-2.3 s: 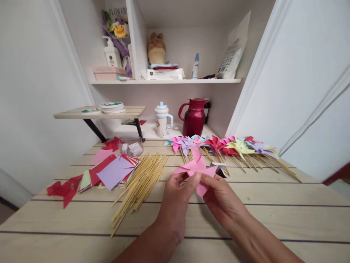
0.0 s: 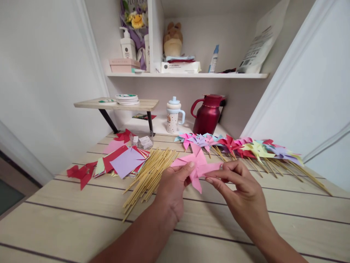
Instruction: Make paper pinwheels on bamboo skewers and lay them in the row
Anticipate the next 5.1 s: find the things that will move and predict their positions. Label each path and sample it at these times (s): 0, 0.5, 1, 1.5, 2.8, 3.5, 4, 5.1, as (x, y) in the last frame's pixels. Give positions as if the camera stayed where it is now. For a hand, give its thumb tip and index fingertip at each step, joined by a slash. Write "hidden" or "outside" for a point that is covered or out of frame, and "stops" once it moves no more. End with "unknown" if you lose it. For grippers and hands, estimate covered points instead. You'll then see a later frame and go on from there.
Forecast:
pink paper pinwheel: (196, 166) (200, 166) (201, 165) (201, 166) (206, 170) (208, 170) (211, 168) (204, 168)
left hand: (197, 160)/(199, 167) (204, 165)/(204, 167) (204, 165)/(205, 170) (204, 166)/(204, 169) (203, 171)/(203, 172) (210, 170)/(207, 179) (211, 172)/(206, 170) (205, 170)/(201, 181)
right hand: (210, 177)/(206, 176) (210, 174)/(209, 177) (210, 174)/(210, 179) (210, 174)/(212, 180) (206, 177)/(202, 172) (207, 176)/(204, 175) (208, 174)/(204, 172) (210, 170)/(209, 177)

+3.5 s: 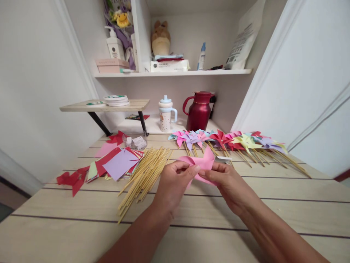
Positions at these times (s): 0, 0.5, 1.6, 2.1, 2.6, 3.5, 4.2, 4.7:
pink paper pinwheel: (199, 165) (201, 163) (195, 164) (199, 166) (201, 164) (200, 166) (189, 162) (188, 161)
left hand: (200, 165)/(198, 174) (201, 167)/(198, 165) (196, 166)/(192, 177) (199, 168)/(198, 177) (197, 166)/(198, 173) (198, 168)/(196, 173) (190, 165)/(186, 168) (190, 163)/(185, 167)
right hand: (198, 171)/(196, 171) (199, 169)/(195, 167) (200, 165)/(200, 172) (198, 169)/(198, 169) (199, 167)/(200, 170) (198, 168)/(199, 171) (250, 143)/(247, 148) (224, 164)/(220, 166)

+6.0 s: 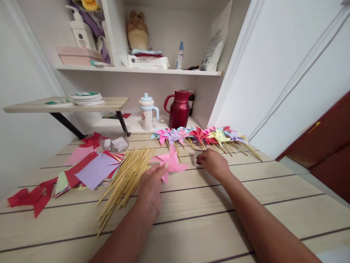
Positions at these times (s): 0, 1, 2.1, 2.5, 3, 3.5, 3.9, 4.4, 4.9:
pink paper pinwheel: (170, 162) (171, 163) (171, 163) (173, 165) (176, 165) (177, 168) (180, 170) (182, 165) (182, 167)
left hand: (171, 165)/(169, 167) (171, 165)/(170, 167) (172, 165)/(169, 169) (173, 166)/(171, 171) (175, 168)/(173, 175) (174, 169)/(179, 173) (177, 169)/(181, 172) (176, 172)/(174, 159) (177, 171)/(179, 169)
right hand: (200, 161)/(198, 163) (204, 156)/(204, 160) (191, 178)/(187, 180) (187, 174)/(190, 179) (181, 175)/(175, 158) (180, 172)/(178, 153) (182, 169)/(186, 173) stops

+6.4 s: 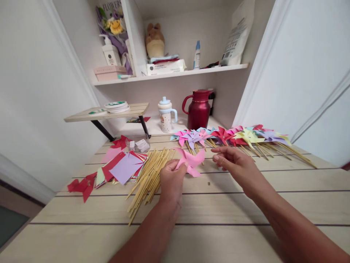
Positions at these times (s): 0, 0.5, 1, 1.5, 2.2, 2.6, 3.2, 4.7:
pink paper pinwheel: (190, 161) (202, 165) (204, 167) (203, 165) (203, 166) (204, 167) (193, 160) (188, 157)
left hand: (186, 166)/(189, 165) (196, 168)/(201, 167) (197, 170)/(202, 169) (197, 169)/(197, 158) (198, 169)/(199, 160) (199, 169)/(202, 170) (190, 165)/(192, 164) (189, 161)/(189, 164)
right hand: (213, 155)/(212, 151) (204, 169)/(203, 162) (204, 168)/(218, 177) (206, 167)/(214, 174) (206, 166)/(212, 174) (206, 166)/(208, 172) (216, 155)/(214, 149) (212, 182)/(209, 183)

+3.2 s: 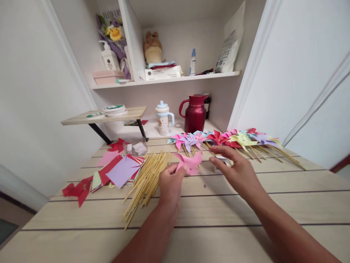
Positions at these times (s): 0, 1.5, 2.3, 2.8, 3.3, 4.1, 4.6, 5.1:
small brass thumbtack: (205, 186) (202, 184) (200, 177) (197, 167) (194, 169) (195, 171) (197, 171) (201, 169)
left hand: (186, 168)/(188, 167) (185, 164)/(185, 167) (184, 163)/(184, 164) (185, 164)/(186, 165) (189, 165)/(191, 169) (192, 167)/(196, 171) (193, 168)/(196, 168) (195, 168)/(198, 169)
right hand: (211, 158)/(210, 152) (207, 184)/(205, 186) (203, 176)/(204, 179) (200, 167)/(201, 168) (198, 169)/(197, 171) (199, 169)/(198, 172) (199, 169)/(200, 171) (201, 165)/(202, 170)

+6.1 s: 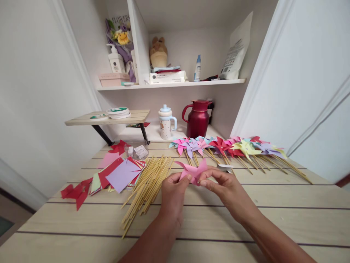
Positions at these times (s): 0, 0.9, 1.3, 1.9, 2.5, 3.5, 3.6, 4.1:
pink paper pinwheel: (194, 172) (196, 172) (184, 167) (184, 168) (198, 175) (198, 178) (199, 178) (202, 180)
small brass thumbtack: (199, 182) (199, 181) (198, 187) (198, 195) stops
left hand: (193, 175)/(194, 179) (192, 176)/(195, 179) (183, 171)/(182, 181) (186, 170)/(186, 173) (199, 178)/(200, 180) (199, 180)/(199, 186) (198, 181)/(200, 185) (197, 182)/(201, 185)
right hand: (200, 180)/(202, 185) (201, 179)/(202, 183) (206, 175)/(207, 178) (201, 191)/(200, 195) (203, 175)/(197, 175) (202, 178)/(209, 155) (201, 183)/(204, 159) (200, 186)/(207, 185)

